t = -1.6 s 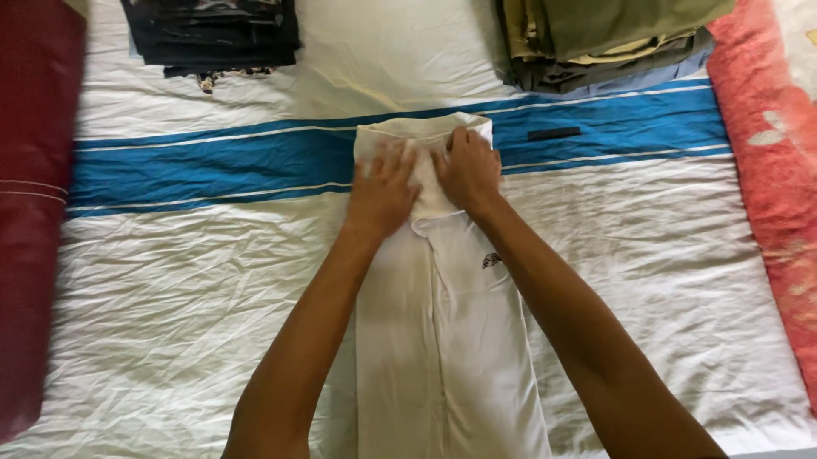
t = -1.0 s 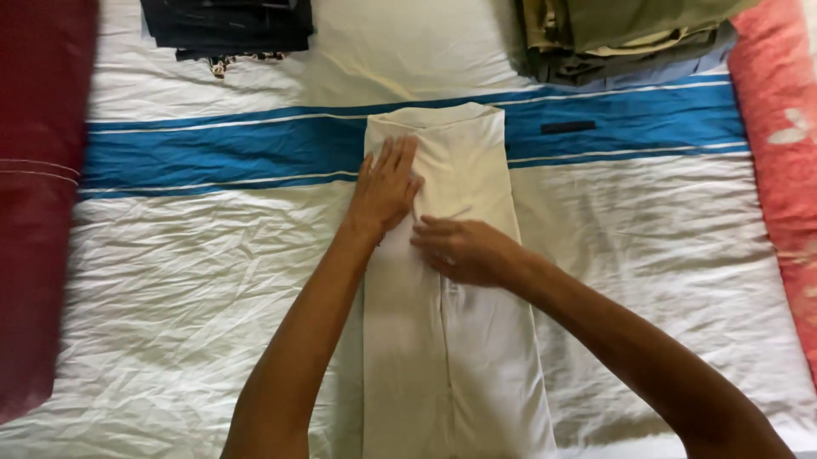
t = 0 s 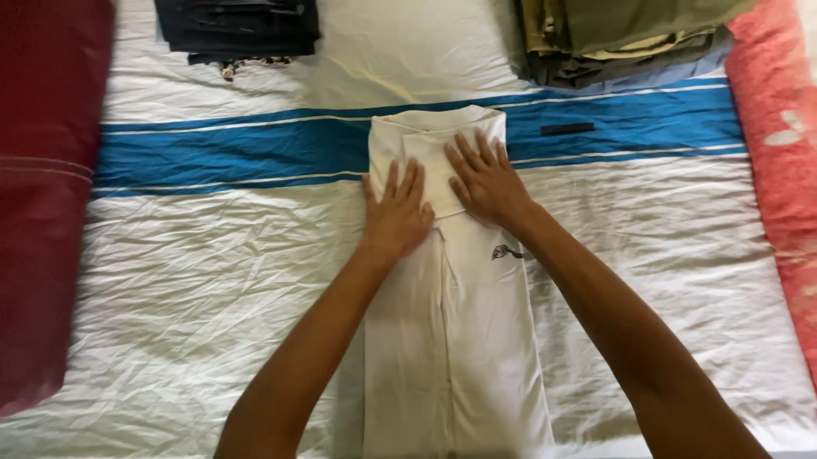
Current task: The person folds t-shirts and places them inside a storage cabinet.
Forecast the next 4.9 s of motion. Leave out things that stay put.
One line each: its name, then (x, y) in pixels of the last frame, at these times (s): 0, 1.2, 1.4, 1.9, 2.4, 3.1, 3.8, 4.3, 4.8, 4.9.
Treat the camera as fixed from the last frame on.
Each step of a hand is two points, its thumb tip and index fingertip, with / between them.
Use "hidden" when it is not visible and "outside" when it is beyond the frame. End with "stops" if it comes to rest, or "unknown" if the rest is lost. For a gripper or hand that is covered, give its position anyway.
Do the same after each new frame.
white Thailand t-shirt: (451, 303) (451, 261) (443, 208) (452, 277) (448, 291) (456, 309) (452, 301) (454, 295) stops
left hand: (428, 205)/(420, 161) (390, 92)/(390, 105) (372, 30)/(368, 35) (373, 235)/(375, 221) (379, 372)/(396, 348) (399, 405)/(401, 369) (402, 305)/(384, 259) (381, 271)/(364, 234) (365, 248)/(363, 266) (373, 260)/(364, 279)
right hand: (457, 174)/(456, 138) (493, 83)/(490, 93) (502, 43)/(498, 52) (542, 221)/(536, 219) (539, 368)/(526, 350) (549, 368)/(531, 344) (498, 292)/(515, 242) (466, 214)/(477, 176) (511, 217)/(529, 208) (514, 236)/(534, 239)

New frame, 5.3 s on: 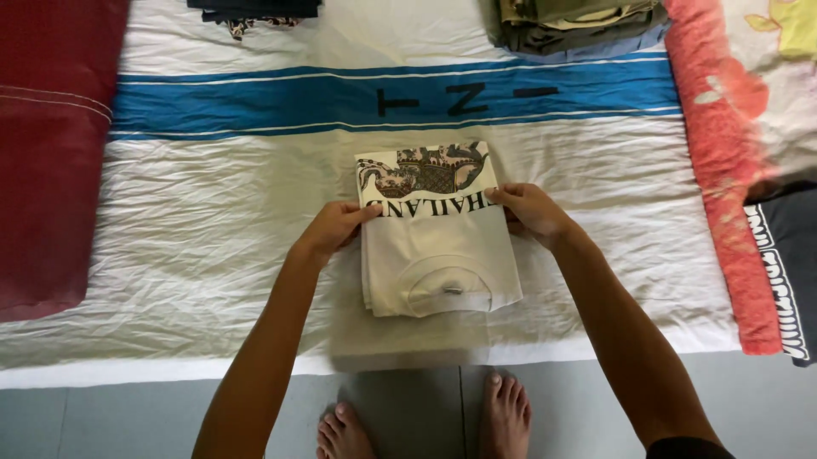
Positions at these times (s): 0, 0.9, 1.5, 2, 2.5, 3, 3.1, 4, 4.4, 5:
white Thailand t-shirt: (435, 229) (420, 206) (426, 204) (421, 208) (422, 204) (434, 196) (410, 166) (449, 201) (446, 202) (441, 202)
left hand: (377, 208)/(374, 225) (355, 230)/(356, 237) (364, 179)/(357, 183) (397, 205)/(381, 169) (361, 229)/(360, 224) (409, 262)/(411, 258) (433, 257)/(438, 251) (408, 200)/(386, 183) (429, 252)/(412, 208) (379, 191)/(368, 197)
right hand: (489, 192)/(483, 203) (494, 214)/(488, 218) (488, 182)/(492, 184) (444, 204)/(452, 168) (394, 240)/(389, 206) (392, 184)/(391, 164) (407, 145)/(408, 135) (525, 189)/(537, 170) (476, 226)/(485, 185) (489, 155)/(503, 160)

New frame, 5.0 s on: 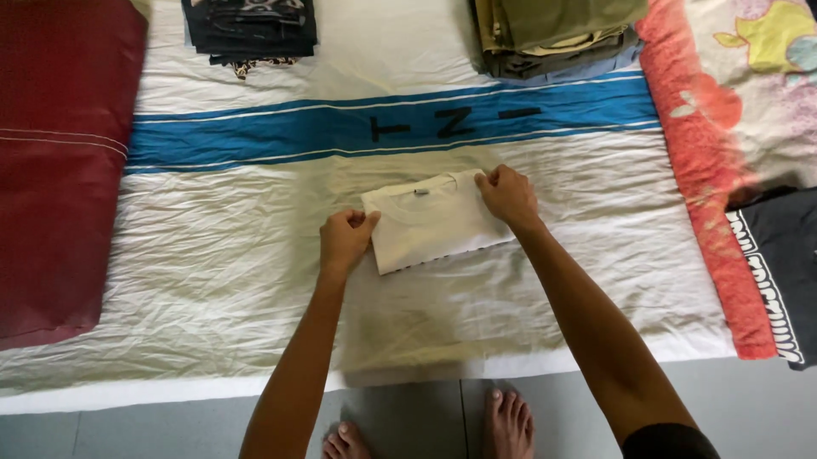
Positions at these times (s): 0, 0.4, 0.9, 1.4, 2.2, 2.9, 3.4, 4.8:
white Thailand t-shirt: (435, 222) (435, 217) (443, 220) (442, 218) (446, 223) (441, 207) (685, 210) outside
left hand: (375, 214)/(365, 220) (375, 205)/(367, 212) (382, 215)/(372, 223) (390, 233)/(371, 218) (398, 274)/(415, 285) (389, 216)/(396, 214) (607, 170)/(610, 153) (775, 206)/(769, 188)
right hand: (480, 176)/(493, 181) (492, 172)/(499, 166) (507, 185)/(517, 172) (506, 192)/(518, 171) (503, 248)/(478, 254) (494, 202)/(485, 198) (749, 252)/(728, 224) outside

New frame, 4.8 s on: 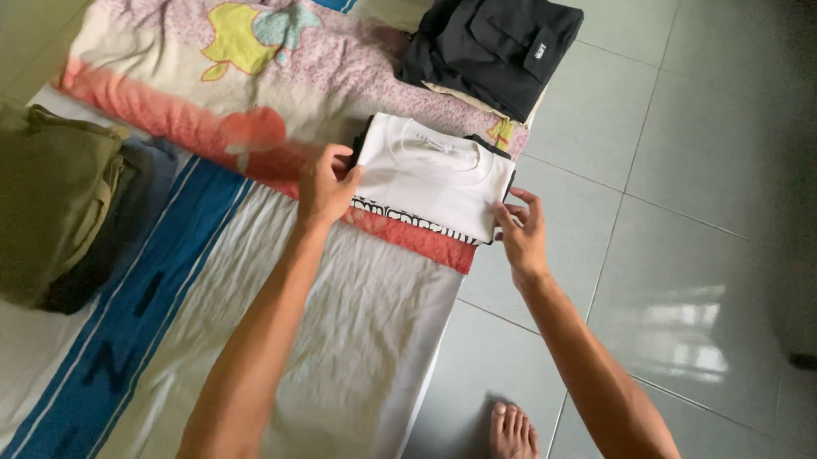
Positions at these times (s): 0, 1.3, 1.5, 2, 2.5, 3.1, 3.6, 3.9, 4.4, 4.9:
white Thailand t-shirt: (431, 176) (492, 113) hidden hidden hidden hidden hidden hidden hidden hidden
black t-shirt with white lettering: (424, 219) (465, 207) outside hidden hidden hidden hidden hidden hidden hidden
left hand: (360, 167)/(346, 155) (273, 122)/(363, 106) outside unknown
right hand: (500, 203)/(509, 195) (584, 171)/(553, 172) outside unknown

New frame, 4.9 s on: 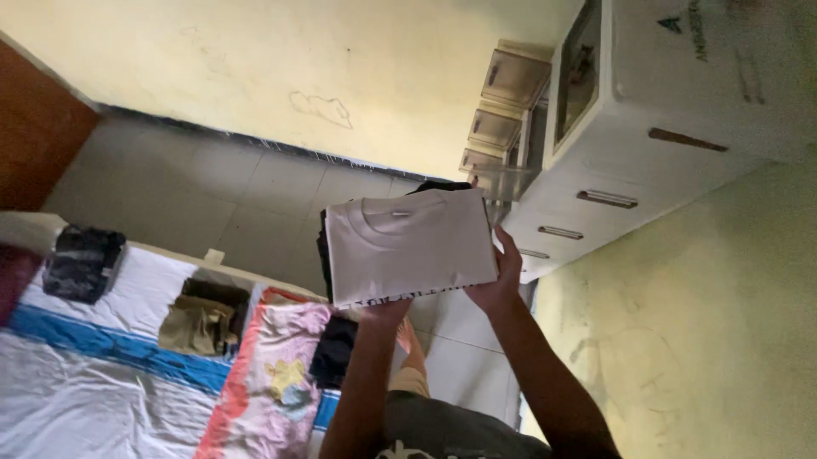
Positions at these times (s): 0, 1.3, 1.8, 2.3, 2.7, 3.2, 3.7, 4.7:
white Thailand t-shirt: (411, 247) (478, 86) (452, 61) (457, 51) (472, 47) (475, 40) (484, 40) (539, 84)
black t-shirt with white lettering: (408, 296) (441, 96) (416, 55) (426, 44) (515, 60) (523, 51) (446, 39) (505, 89)
translucent cabinet door with right hinge: (574, 96) (574, 96) (578, 106) (538, 110) stops
translucent cabinet door with left hinge: (582, 41) (582, 41) (582, 41) (582, 41) (587, 21) outside outside outside
left hand: (356, 259)/(390, 232) (457, 64)/(476, 68) (448, 36)/(456, 46) (460, 33)/(462, 40) (465, 28)/(466, 31) (469, 17)/(475, 30) (479, 10)/(484, 20) (537, 55)/(550, 79)
right hand: (500, 231)/(463, 227) (542, 90)/(551, 93) (559, 76)/(561, 88) (494, 90)/(497, 102) (559, 66)/(579, 78) (535, 71)/(548, 87) (500, 80)/(510, 82) (505, 113)/(529, 118)

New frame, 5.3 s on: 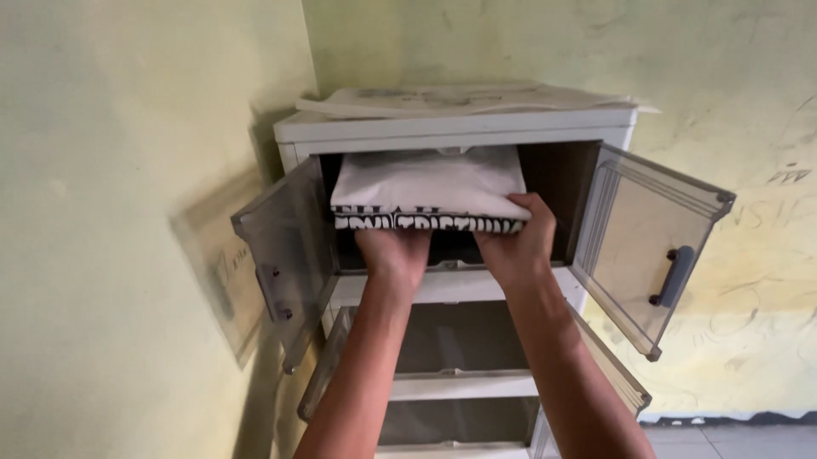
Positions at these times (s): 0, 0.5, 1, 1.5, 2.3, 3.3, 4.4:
white Thailand t-shirt: (430, 185) (422, 138) (420, 126) (417, 125) (436, 120) (427, 120) (429, 127)
black t-shirt with white lettering: (429, 223) (421, 146) (420, 139) (417, 140) (436, 134) (427, 139) (429, 145)
left hand: (365, 195)/(392, 174) (337, 134)/(351, 119) (379, 124)/(365, 110) (397, 148)/(381, 109) (391, 147)/(368, 129) (350, 143)/(347, 136) (381, 174)/(372, 144)
right hand: (516, 196)/(498, 191) (509, 106)/(494, 102) (476, 118)/(474, 111) (444, 152)/(449, 122) (486, 134)/(498, 117) (500, 150)/(512, 140) (513, 183)/(504, 170)

